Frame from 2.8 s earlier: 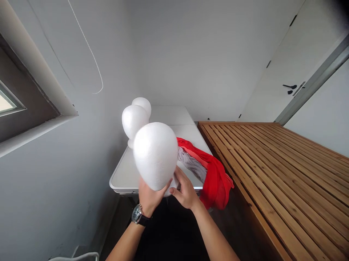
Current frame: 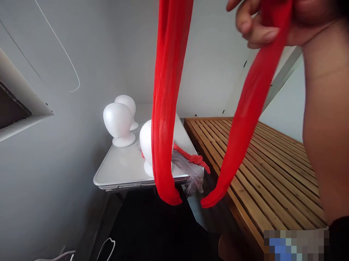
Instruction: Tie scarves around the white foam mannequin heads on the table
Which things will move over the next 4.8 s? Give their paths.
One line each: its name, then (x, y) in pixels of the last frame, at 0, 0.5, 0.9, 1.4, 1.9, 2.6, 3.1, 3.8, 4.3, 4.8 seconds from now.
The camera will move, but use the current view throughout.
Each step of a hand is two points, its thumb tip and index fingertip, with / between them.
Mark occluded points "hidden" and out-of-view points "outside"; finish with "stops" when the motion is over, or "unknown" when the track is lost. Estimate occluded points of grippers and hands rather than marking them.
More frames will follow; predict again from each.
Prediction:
bright red scarf: hidden (188, 92) (228, 89) (175, 128) (168, 177) (152, 178) (155, 178) (142, 173) (153, 183) (158, 189)

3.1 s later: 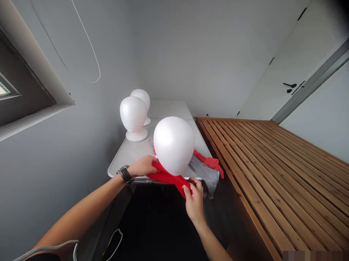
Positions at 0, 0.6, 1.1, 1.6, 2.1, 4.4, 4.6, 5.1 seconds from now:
white foam mannequin head: (173, 146) (173, 146) (173, 146) (166, 143) (222, 80) (194, 107) stops
white foam mannequin head: (134, 117) (134, 117) (134, 117) (134, 117) (134, 117) (163, 147) (170, 147) (174, 146)
bright red scarf: (169, 177) (158, 170) (171, 183) (173, 189) (186, 129) (190, 123) stops
right hand: (184, 184)/(182, 182) (184, 182)/(181, 183) (177, 177)/(181, 165) (161, 163)/(171, 154) (200, 105)/(213, 102) (169, 177)/(177, 154) (167, 169)/(172, 154) (166, 166)/(172, 153)

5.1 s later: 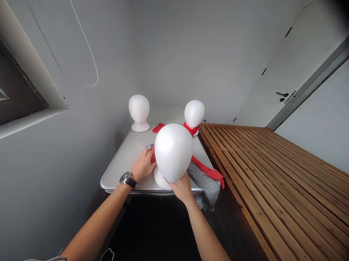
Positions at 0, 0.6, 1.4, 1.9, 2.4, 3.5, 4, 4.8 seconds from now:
coral pink scarf: (204, 168) (161, 119) (229, 50) (218, 87) (224, 88) (175, 197) (159, 189) (165, 188)
left hand: (155, 161)/(157, 153) (159, 107)/(161, 112) (206, 41)/(196, 63) unknown
right hand: (165, 176)/(171, 162) (168, 178)/(182, 159) outside/(256, 57) (264, 31)/(249, 74) (225, 104)/(222, 107) (178, 181)/(181, 174) (151, 201)/(153, 185) (178, 194)/(187, 180)

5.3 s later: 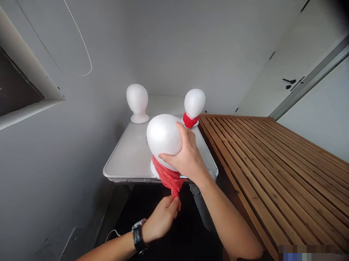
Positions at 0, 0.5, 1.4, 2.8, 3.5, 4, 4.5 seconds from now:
white foam mannequin head: (165, 142) (164, 142) (202, 118) stops
white foam mannequin head: (137, 102) (137, 102) (137, 102) (139, 100) (138, 116) (170, 144) (170, 146)
coral pink scarf: (170, 178) (167, 172) (192, 141) stops
gray scarf: (201, 192) (201, 192) (201, 192) (201, 192) (201, 192) (201, 192) (200, 169)
left hand: (182, 194)/(179, 209) (211, 191)/(203, 200) (176, 135)/(175, 134) (146, 117)/(137, 112) (155, 144)/(147, 135) (169, 171)/(167, 156) (153, 142)/(151, 141)
right hand: (162, 155)/(178, 123) (160, 155)/(177, 126) (194, 121)/(213, 105) (186, 159)/(190, 152) (185, 164)/(187, 156) (168, 174)/(174, 160) (170, 172)/(174, 161)

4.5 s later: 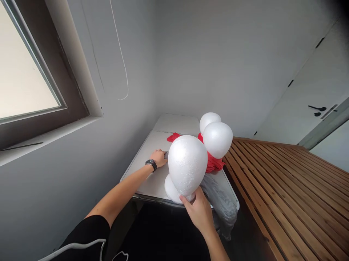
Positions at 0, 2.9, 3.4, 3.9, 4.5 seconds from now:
gray scarf: (218, 197) (233, 154) (193, 203) (177, 203) (170, 195)
left hand: (167, 159)/(166, 158) (170, 90)/(170, 95) (147, 154)/(152, 164) (185, 210)/(185, 202) (179, 204)/(188, 199)
right hand: (184, 196)/(189, 183) (237, 141)/(245, 152) (197, 184)/(197, 184) (195, 197)/(195, 196) (170, 207)/(173, 201)

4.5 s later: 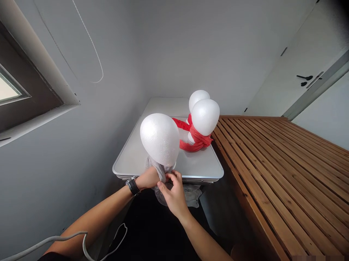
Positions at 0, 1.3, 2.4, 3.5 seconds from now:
white foam mannequin head: (160, 141) (160, 141) (169, 141) (224, 144)
gray scarf: (162, 173) (150, 170) (160, 173) (198, 160)
left hand: (168, 178)/(176, 173) (136, 152)/(137, 151) (154, 165)/(162, 157) (180, 144)/(185, 130)
right hand: (159, 182)/(163, 177) (170, 169)/(170, 171) (164, 164)/(170, 152) (215, 167)/(223, 153)

